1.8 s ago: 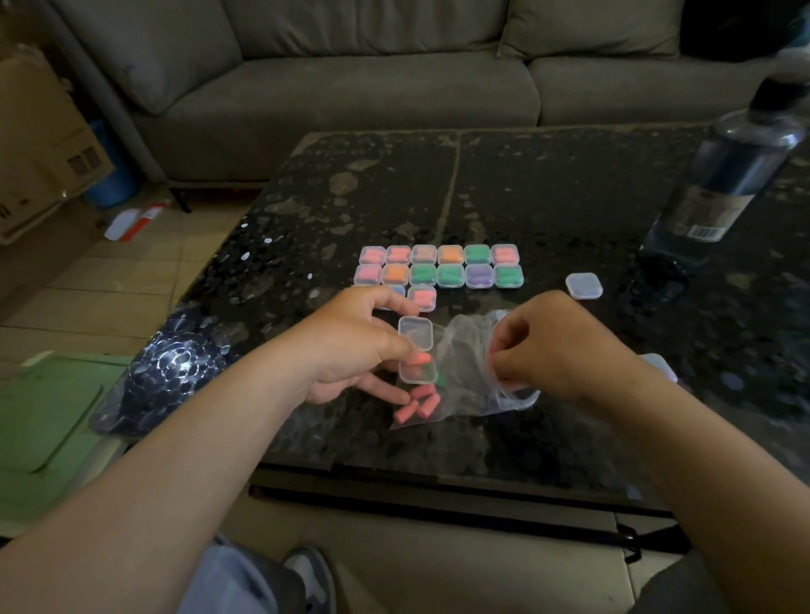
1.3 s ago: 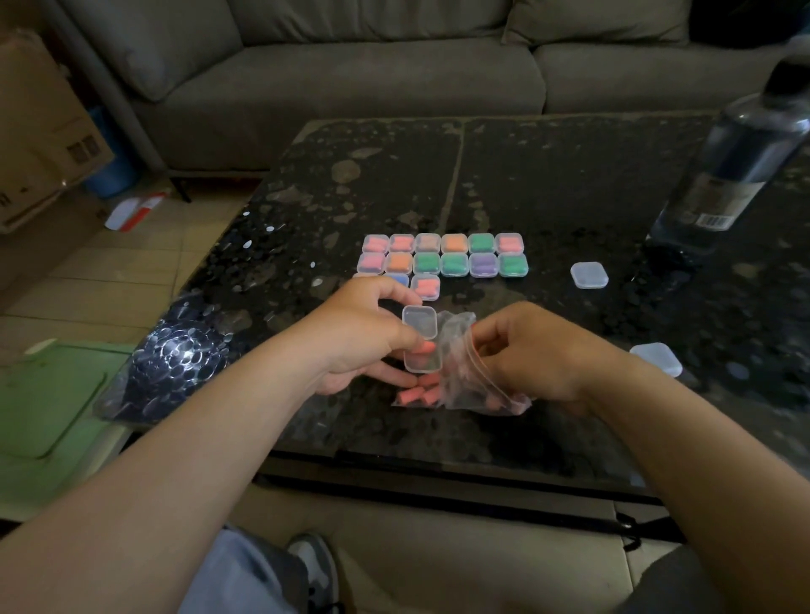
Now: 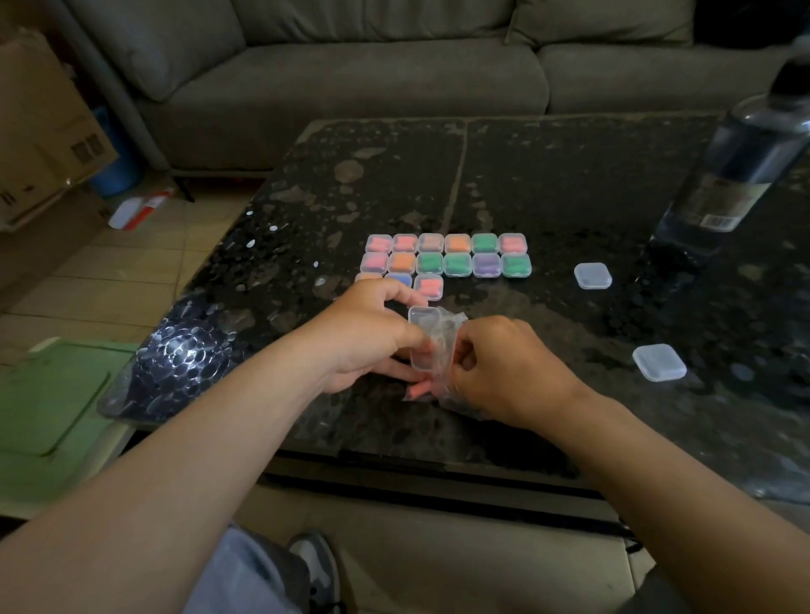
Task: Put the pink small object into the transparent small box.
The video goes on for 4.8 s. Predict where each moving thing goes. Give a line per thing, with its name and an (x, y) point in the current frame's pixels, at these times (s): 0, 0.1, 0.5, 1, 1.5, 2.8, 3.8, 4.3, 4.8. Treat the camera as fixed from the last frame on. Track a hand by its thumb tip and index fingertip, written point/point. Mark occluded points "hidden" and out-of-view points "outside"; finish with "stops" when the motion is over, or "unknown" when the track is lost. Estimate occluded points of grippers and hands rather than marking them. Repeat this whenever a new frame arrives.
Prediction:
small clear plastic box: (425, 339) (425, 339) (424, 335) (436, 320) (440, 328) (444, 299) (444, 291) (444, 280) (465, 292)
clear zip bag: (445, 367) (445, 367) (449, 360) (459, 355) (472, 347) stops
pink foam earplug: (429, 347) (429, 347) (427, 343) (441, 327) (446, 335) (452, 304) (454, 300) (453, 287) hidden
pink foam earplug: hidden hidden hidden hidden (483, 341) (470, 305) (457, 313) (452, 294) hidden
left hand: (429, 351)/(429, 312) (429, 350)/(429, 312) (426, 347)/(427, 309) (442, 335)/(435, 298) (448, 338)/(438, 300) (452, 309)/(438, 277) (456, 299)/(441, 265) (444, 281)/(449, 259) (459, 299)/(468, 274)
right hand: (448, 360)/(453, 374) (446, 360)/(454, 373) (457, 350)/(465, 361) (472, 344)/(476, 353) (496, 332)/(500, 345) (485, 310)/(483, 311) (472, 311)/(466, 311) (478, 309)/(475, 263) (471, 300)/(473, 285)

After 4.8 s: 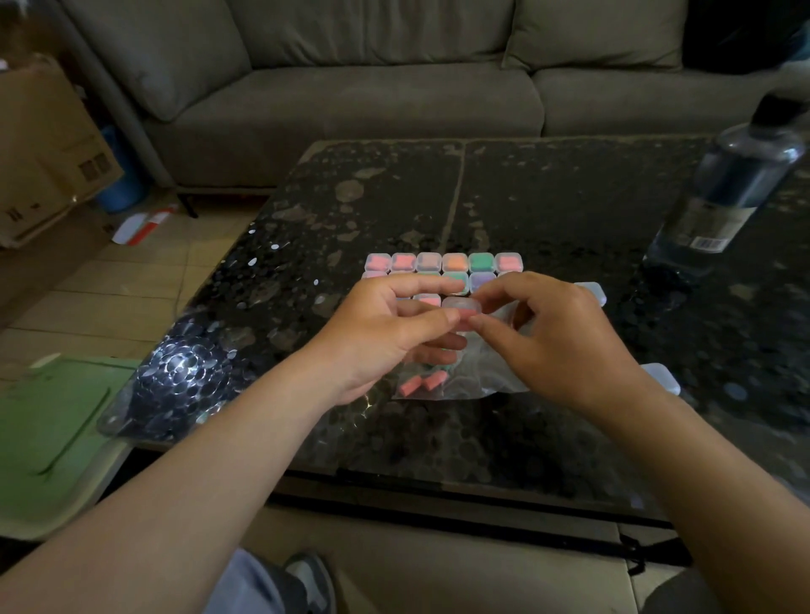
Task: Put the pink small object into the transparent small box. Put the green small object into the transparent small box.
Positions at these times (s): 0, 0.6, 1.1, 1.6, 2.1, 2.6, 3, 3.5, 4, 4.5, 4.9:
small clear plastic box: (592, 292) (592, 292) (592, 292) (592, 292) (592, 292) (592, 292) (592, 292) (592, 292) (592, 292) (575, 291) (528, 275)
left hand: (455, 319)/(464, 295) (454, 324)/(459, 307) (454, 325)/(459, 310) (456, 317)/(452, 307) (451, 311)/(441, 294) (452, 362)/(458, 363) (449, 367)/(453, 369) (442, 366)/(440, 374) (463, 344)/(458, 352) (477, 335)/(479, 340) (469, 304)/(474, 300)
right hand: (467, 321)/(469, 306) (466, 327)/(467, 314) (469, 328)/(469, 318) (465, 321)/(463, 308) (463, 308)/(469, 297) (464, 306)/(464, 288) (463, 310)/(461, 289) (487, 297)/(476, 292) (572, 302)/(576, 279) (576, 303)/(579, 283) (535, 272)/(528, 257)

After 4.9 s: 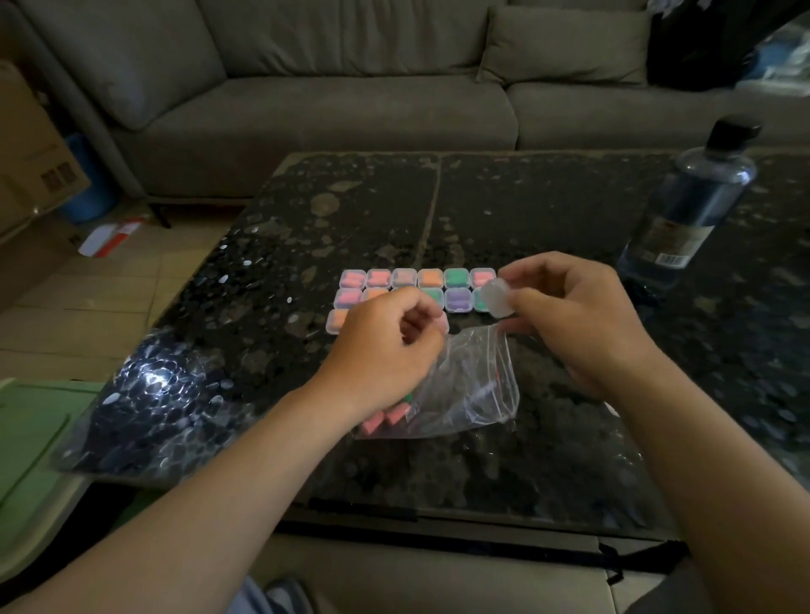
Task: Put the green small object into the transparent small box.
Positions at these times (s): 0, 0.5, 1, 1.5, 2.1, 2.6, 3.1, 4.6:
small clear plastic box: (497, 297) (458, 315) (455, 315) (454, 320) (440, 316) (410, 337) (401, 354) (399, 358)
clear zip bag: (458, 386) (458, 386) (458, 386) (458, 386) (458, 386) (448, 388) (435, 388) (412, 402)
left hand: (442, 324)/(447, 320) (451, 319)/(454, 307) (455, 330)/(456, 308) (454, 327)/(461, 304) (434, 306)/(437, 282) (404, 328)/(404, 327) (399, 342)/(398, 345) (402, 352)/(399, 356)
right hand: (506, 291)/(499, 277) (475, 307)/(459, 301) (456, 332)/(455, 298) (458, 342)/(450, 302) (449, 348)/(442, 301) (508, 340)/(503, 328) (462, 364)/(457, 386) (406, 397)/(424, 405)

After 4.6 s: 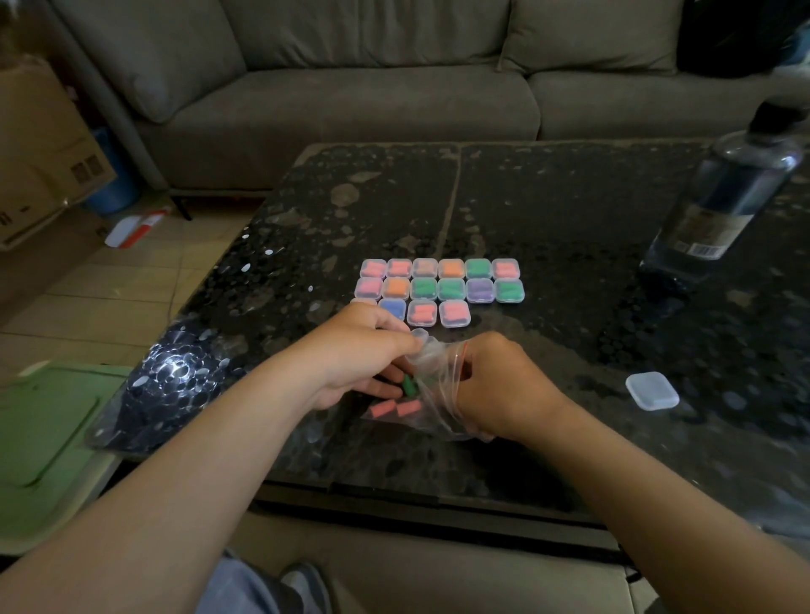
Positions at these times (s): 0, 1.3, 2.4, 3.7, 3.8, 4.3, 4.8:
small clear plastic box: (423, 346) (420, 354) (454, 330) (407, 346) stops
clear zip bag: (434, 390) (481, 379) (467, 405) (470, 386) (455, 381) (441, 390) (433, 393)
green foam earplug: hidden (514, 315) (456, 338) (412, 354) (412, 355) (414, 352) (416, 347)
left hand: (424, 340)/(421, 345) (423, 356)/(420, 331) (449, 331)/(455, 298) (409, 359)/(411, 321) (407, 361)/(411, 323) (407, 358)/(411, 325) (408, 355)/(413, 323)
right hand: (428, 386)/(445, 395) (530, 304)/(524, 304) (464, 343)/(456, 333) (511, 370)/(508, 360) (487, 357)/(491, 365) (443, 399)/(447, 405) (423, 399)/(437, 398)

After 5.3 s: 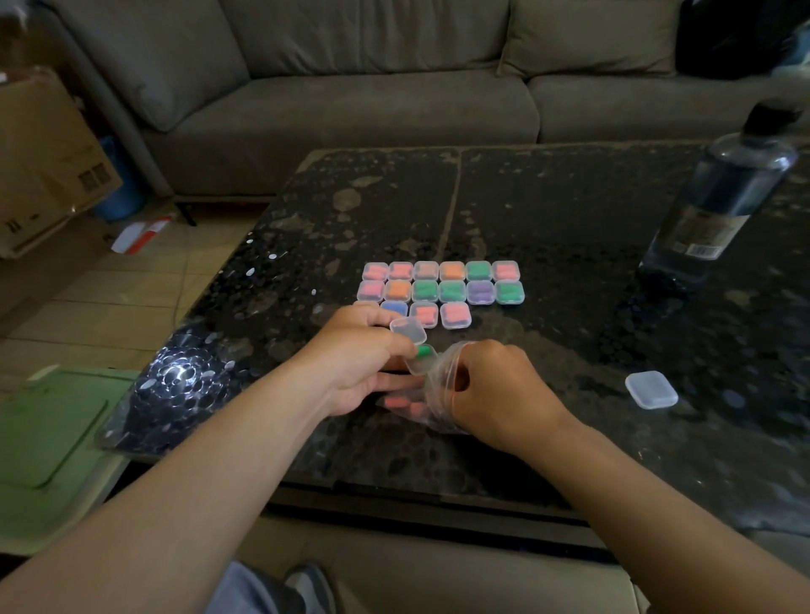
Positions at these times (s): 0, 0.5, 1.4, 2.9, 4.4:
small clear plastic box: (415, 344) (403, 331) (420, 356) (436, 325) (438, 311)
clear zip bag: (434, 392) (432, 395) (439, 395) (462, 380) (462, 380)
green foam earplug: (424, 351) (412, 339) (426, 364) (444, 333) (446, 321)
left hand: (415, 355)/(417, 323) (406, 343)/(407, 314) (422, 371)/(422, 336) (438, 338)/(432, 300) (443, 323)/(436, 277)
right hand: (416, 398)/(442, 393) (402, 406)/(434, 406) (420, 401)/(447, 383) (460, 336)/(462, 323) (466, 328)/(454, 316)

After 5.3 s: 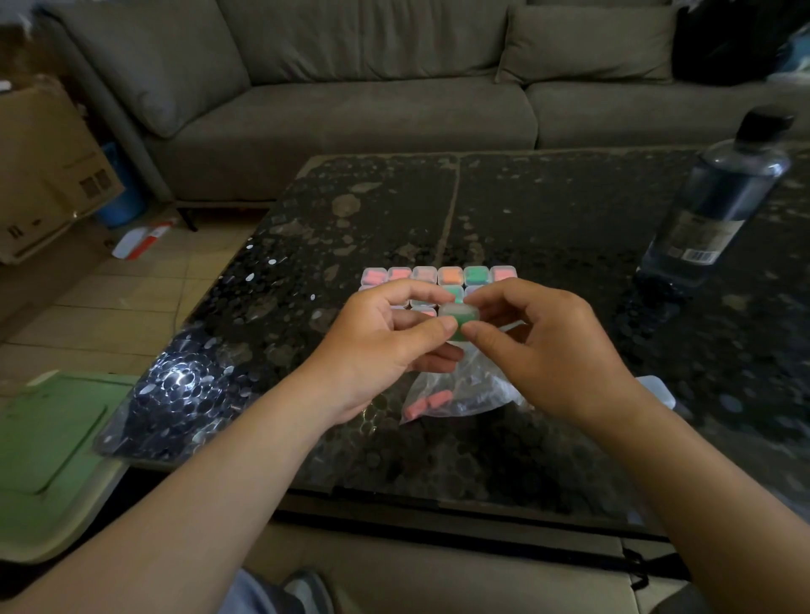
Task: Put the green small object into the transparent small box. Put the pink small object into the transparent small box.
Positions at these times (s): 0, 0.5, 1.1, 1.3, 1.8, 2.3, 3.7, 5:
small clear plastic box: (458, 320) (459, 324) (477, 311) (505, 297) (485, 320) (483, 320) hidden hidden
small clear plastic box: (657, 391) (657, 391) (657, 391) (657, 391) (657, 391) (657, 391) hidden (517, 328)
left hand: (447, 326)/(454, 307) (450, 329)/(455, 314) (467, 343)/(462, 309) (467, 371)/(476, 342) (452, 386)/(457, 389) (451, 388)/(458, 393) (551, 364)/(548, 351) (502, 333)/(503, 309)
right hand: (465, 329)/(461, 305) (464, 335)/(461, 316) (490, 314)/(487, 298) (512, 303)/(510, 283) (490, 324)/(487, 306) (494, 327)/(485, 307) (612, 384)/(622, 363) (511, 343)/(501, 305)

